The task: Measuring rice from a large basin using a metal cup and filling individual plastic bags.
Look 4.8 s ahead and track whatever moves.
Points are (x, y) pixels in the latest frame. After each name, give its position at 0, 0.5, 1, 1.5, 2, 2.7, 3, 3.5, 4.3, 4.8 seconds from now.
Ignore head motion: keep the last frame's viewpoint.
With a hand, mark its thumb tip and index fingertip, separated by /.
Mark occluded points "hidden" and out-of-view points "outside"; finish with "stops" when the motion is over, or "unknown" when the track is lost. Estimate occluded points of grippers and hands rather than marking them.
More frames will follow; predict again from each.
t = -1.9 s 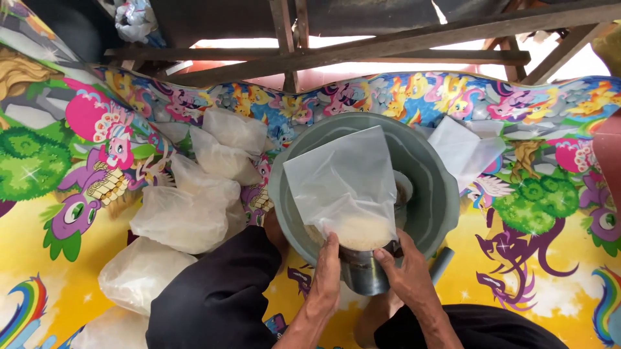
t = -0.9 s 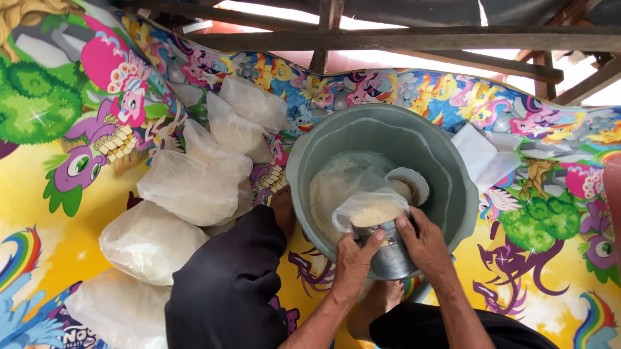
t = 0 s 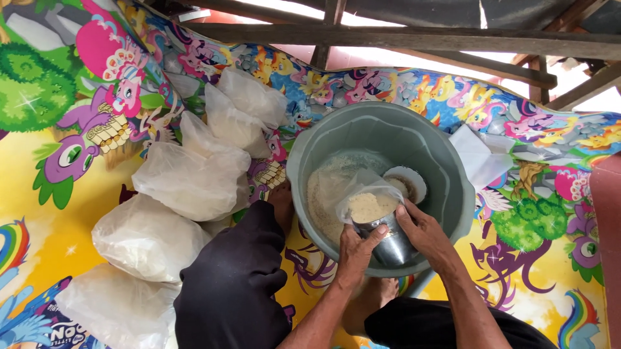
metal measuring cup: (384, 231) (392, 234) (400, 229) (399, 223) (410, 211) (415, 210) (416, 205) (415, 205) (418, 198) (412, 200)
left hand: (387, 229)/(365, 207) (359, 217)/(373, 222) (364, 225)/(360, 223) (360, 216)/(366, 226) (362, 223)/(369, 228) (353, 216)/(337, 197) (345, 206)/(345, 197) (339, 188)/(341, 195) (378, 231)/(378, 247) (357, 222)/(365, 233)
right hand: (397, 207)/(400, 201) (392, 204)/(402, 196) (398, 201)/(409, 196) (392, 196)/(405, 191) (400, 187)/(413, 178) (392, 192)/(406, 182) (392, 186)/(408, 178) (393, 182)/(411, 175) (402, 181)/(420, 170) (398, 185)/(414, 173)

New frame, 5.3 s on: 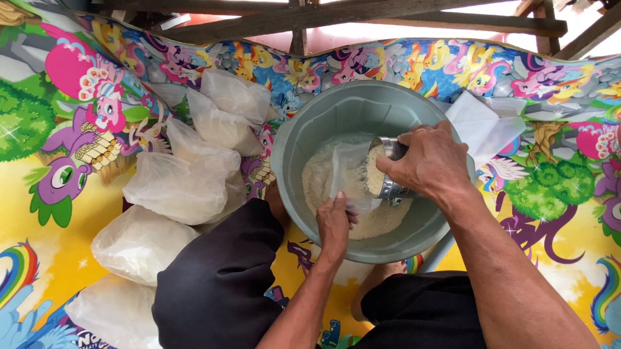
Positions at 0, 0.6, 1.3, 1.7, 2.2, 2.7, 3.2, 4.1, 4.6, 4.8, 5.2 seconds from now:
metal measuring cup: (398, 170) (405, 161) (411, 145) (413, 134) (418, 129) (421, 127) (418, 124) (422, 122) (421, 119) (420, 119) (416, 117)
right hand: (379, 156)/(400, 144) (377, 148)/(399, 138) (388, 140)/(407, 133) (385, 135)/(404, 131) (388, 132)/(409, 129) (387, 132)/(411, 119) (380, 132)/(403, 116) (385, 129)/(411, 113) (382, 129)/(410, 110) (382, 130)/(410, 109) (377, 129)/(405, 111)

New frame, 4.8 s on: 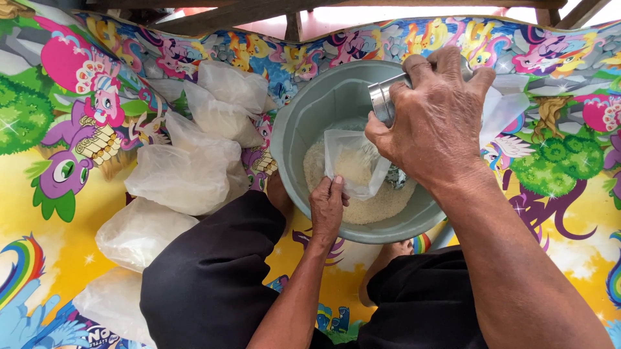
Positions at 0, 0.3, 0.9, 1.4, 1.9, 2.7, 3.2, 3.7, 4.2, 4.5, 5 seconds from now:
right hand: (371, 112)/(399, 89) (366, 112)/(394, 91) (367, 113)/(393, 93) (366, 111)/(392, 92) (365, 113)/(389, 94) (366, 111)/(387, 91) stops

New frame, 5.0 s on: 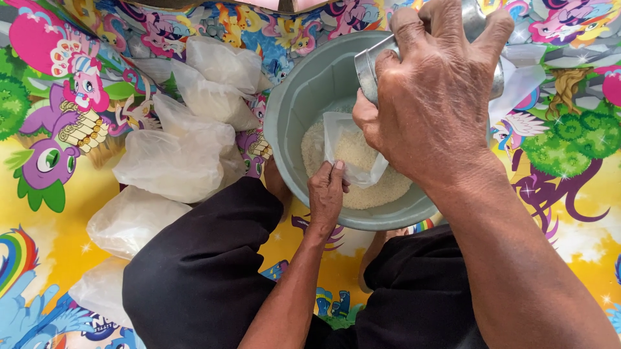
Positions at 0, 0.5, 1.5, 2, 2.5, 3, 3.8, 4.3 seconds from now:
metal measuring cup: (415, 60) (415, 61) (415, 65) (415, 64) (421, 69) (432, 61) (467, 91) (466, 91)
clear plastic bag: (353, 148) (353, 149) (353, 150) (353, 149) (353, 149) (354, 149) (357, 151) (382, 82)
left hand: (340, 165)/(344, 180) (341, 166)/(344, 180) (341, 166)/(345, 180) (341, 165)/(345, 179) (341, 165)/(343, 179) (341, 165)/(344, 179) (330, 155)/(338, 144) (350, 83)/(362, 90)
right hand: (364, 89)/(389, 61) (365, 91)/(391, 63) (363, 92)/(387, 63) (364, 91)/(388, 63) (372, 86)/(396, 60) (377, 88)/(403, 61) (517, 68)/(500, 62) (528, 54)/(509, 57)

